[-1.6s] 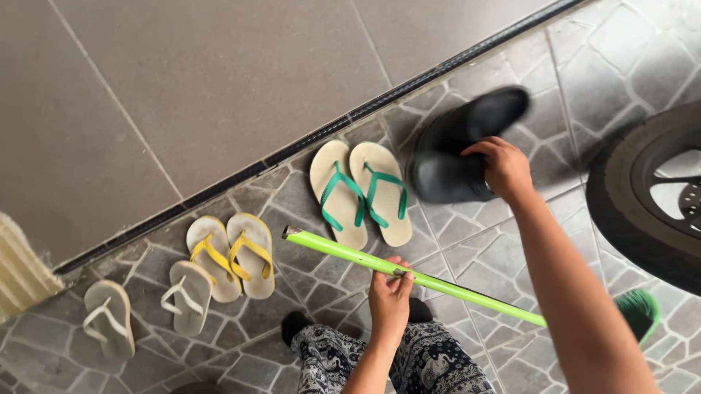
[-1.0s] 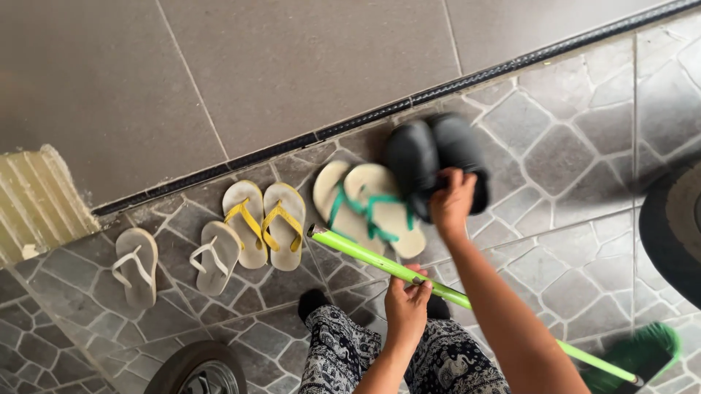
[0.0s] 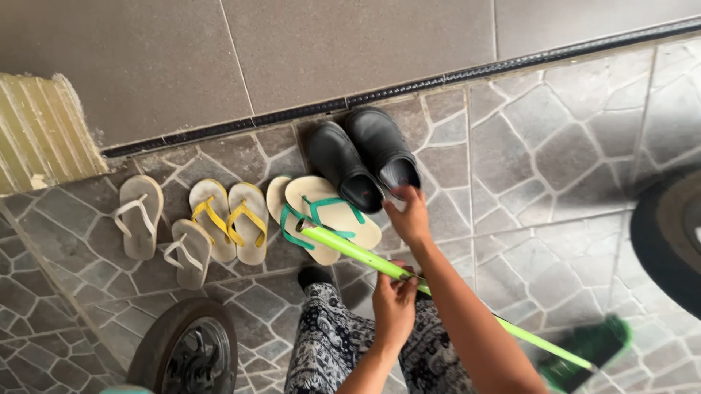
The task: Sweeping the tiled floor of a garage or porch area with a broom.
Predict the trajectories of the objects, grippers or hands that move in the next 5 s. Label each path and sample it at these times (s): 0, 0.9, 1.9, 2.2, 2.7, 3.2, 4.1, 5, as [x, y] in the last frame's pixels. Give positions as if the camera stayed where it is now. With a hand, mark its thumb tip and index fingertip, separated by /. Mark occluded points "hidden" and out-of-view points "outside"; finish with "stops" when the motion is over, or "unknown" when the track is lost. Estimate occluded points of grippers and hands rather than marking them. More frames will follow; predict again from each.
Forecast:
green broom: [438, 293] outside hidden hidden hidden hidden hidden outside
right hand: [386, 200]/[394, 189] [511, 372]/[510, 374] outside outside [534, 293]/[524, 312] outside outside outside

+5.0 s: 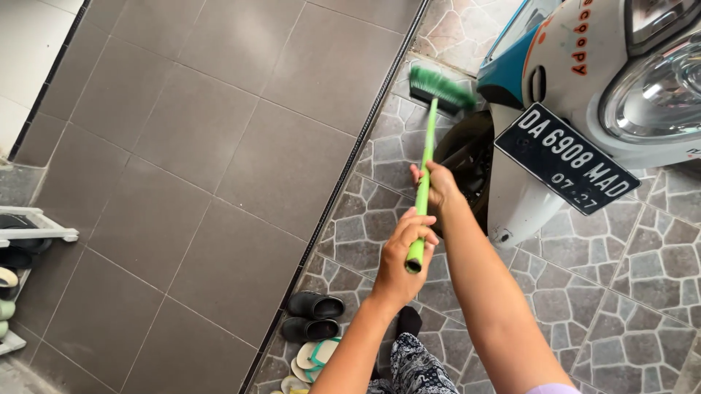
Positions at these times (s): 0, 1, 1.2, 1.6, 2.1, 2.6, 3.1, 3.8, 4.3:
green broom: [427, 162] outside outside outside outside outside outside outside [623, 375]
left hand: [431, 245]/[430, 241] outside outside outside outside outside outside outside outside
right hand: [429, 159]/[416, 164] [383, 380]/[379, 390] [355, 364]/[353, 368] outside outside outside outside [568, 346]/[560, 359] [528, 317]/[522, 329]

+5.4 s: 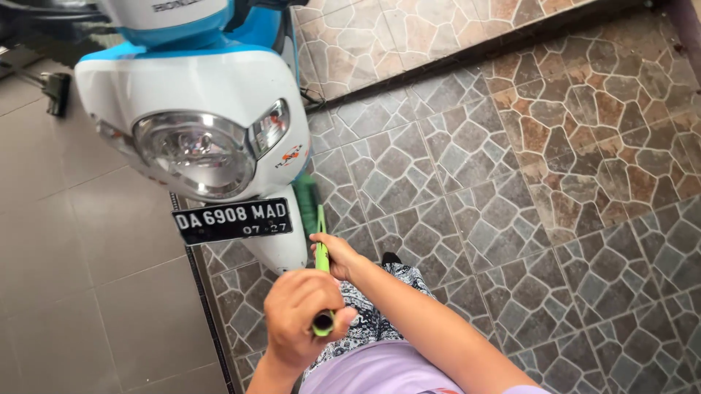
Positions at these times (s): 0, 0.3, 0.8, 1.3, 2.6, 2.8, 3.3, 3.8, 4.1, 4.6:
green broom: [321, 239] [402, 202] [360, 162] [398, 105] [533, 232] [514, 302] [477, 312] [576, 298] [533, 374] outside
left hand: [361, 309]/[336, 306] [367, 249]/[356, 253] [379, 247]/[362, 223] [381, 102]/[368, 99] [500, 312]/[545, 314] [534, 364]/[561, 343] [526, 359]/[549, 351] [566, 392]/outside outside outside
right hand: [312, 234]/[315, 244] [385, 204]/[389, 210] [338, 182]/[343, 194] [380, 119]/[384, 130] [486, 234]/[482, 242] [474, 288]/[465, 292] [452, 289]/[446, 294] [526, 283]/[515, 282] [502, 359]/[494, 357] [515, 363]/[508, 362]

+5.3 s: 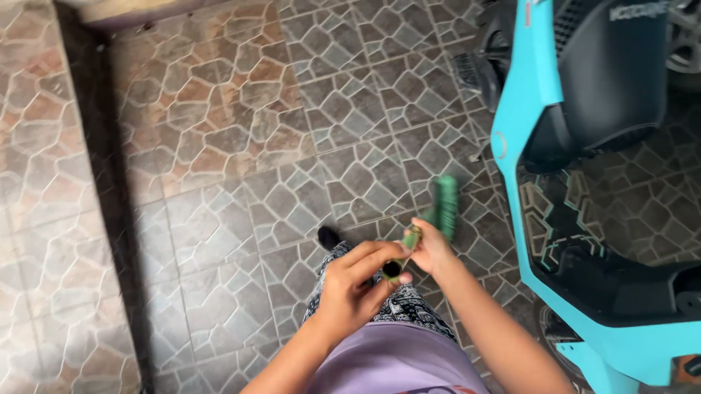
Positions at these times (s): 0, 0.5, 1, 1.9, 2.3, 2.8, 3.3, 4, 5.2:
green broom: [415, 233] [420, 186] [313, 113] [401, 50] [307, 22] [292, 19] [248, 81] [230, 138] [139, 204]
left hand: [411, 283]/[405, 257] [396, 196]/[396, 173] [358, 141]/[360, 113] [392, 13]/outside outside outside [302, 48]/[288, 24] [234, 44]/[224, 60] [27, 167]/[59, 173]
right hand: [414, 218]/[413, 226] [424, 183]/[426, 187] [327, 133]/[327, 133] [402, 79]/[404, 82] [315, 57]/[318, 64] [310, 58]/[314, 67] [267, 103]/[271, 109] [266, 164]/[273, 163] [200, 232]/[206, 236]

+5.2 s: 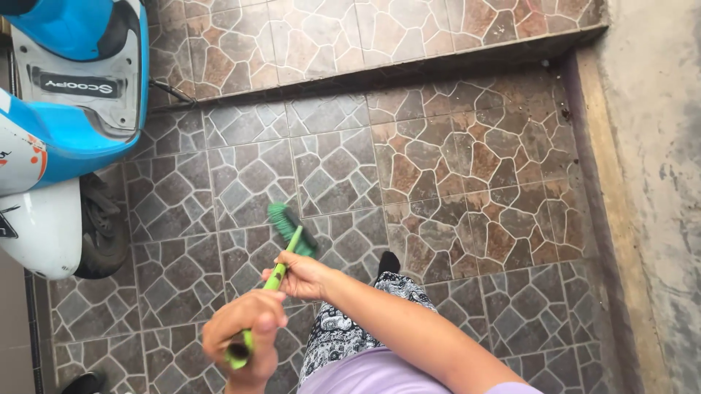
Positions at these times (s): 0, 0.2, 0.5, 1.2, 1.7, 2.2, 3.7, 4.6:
green broom: [285, 260] [294, 242] [376, 174] [202, 163] [206, 143] [343, 82] outside outside
left hand: [259, 319]/[262, 325] [259, 293]/[265, 307] [316, 224]/[317, 224] [178, 163]/[158, 182] [186, 134]/[160, 143] [282, 82]/[283, 92] outside outside
right hand: [278, 256]/[274, 263] [289, 240]/[286, 244] [371, 179]/[366, 184] [222, 190]/[216, 205] [228, 166]/[227, 173] [350, 104]/[347, 112] [253, 63]/[237, 69] [348, 39]/[351, 48]

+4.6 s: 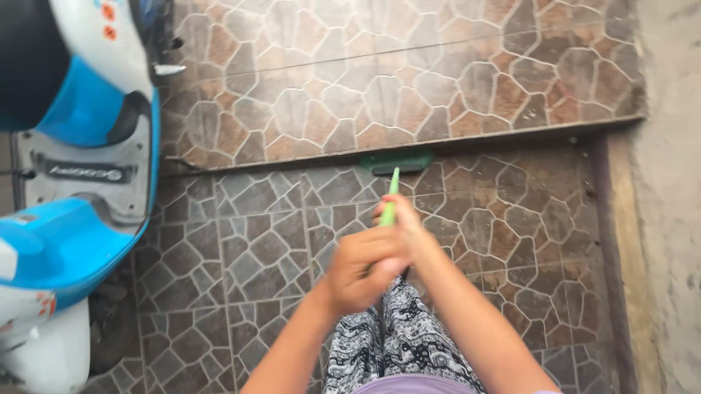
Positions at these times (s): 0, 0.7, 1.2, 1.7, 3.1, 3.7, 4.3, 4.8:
green broom: [391, 202] [509, 217] [482, 184] [529, 195] [520, 197] [539, 286] [581, 313] outside
left hand: [397, 266]/[396, 269] [525, 326]/[495, 317] [546, 256]/[529, 241] [527, 249]/[547, 228] [480, 254]/[501, 240] [522, 354]/[537, 358] outside outside
right hand: [383, 194]/[386, 203] [471, 215]/[469, 220] [447, 185]/[446, 191] [498, 203]/[485, 206] [486, 200]/[486, 206] [503, 289]/[501, 291] [536, 289]/[531, 289] outside

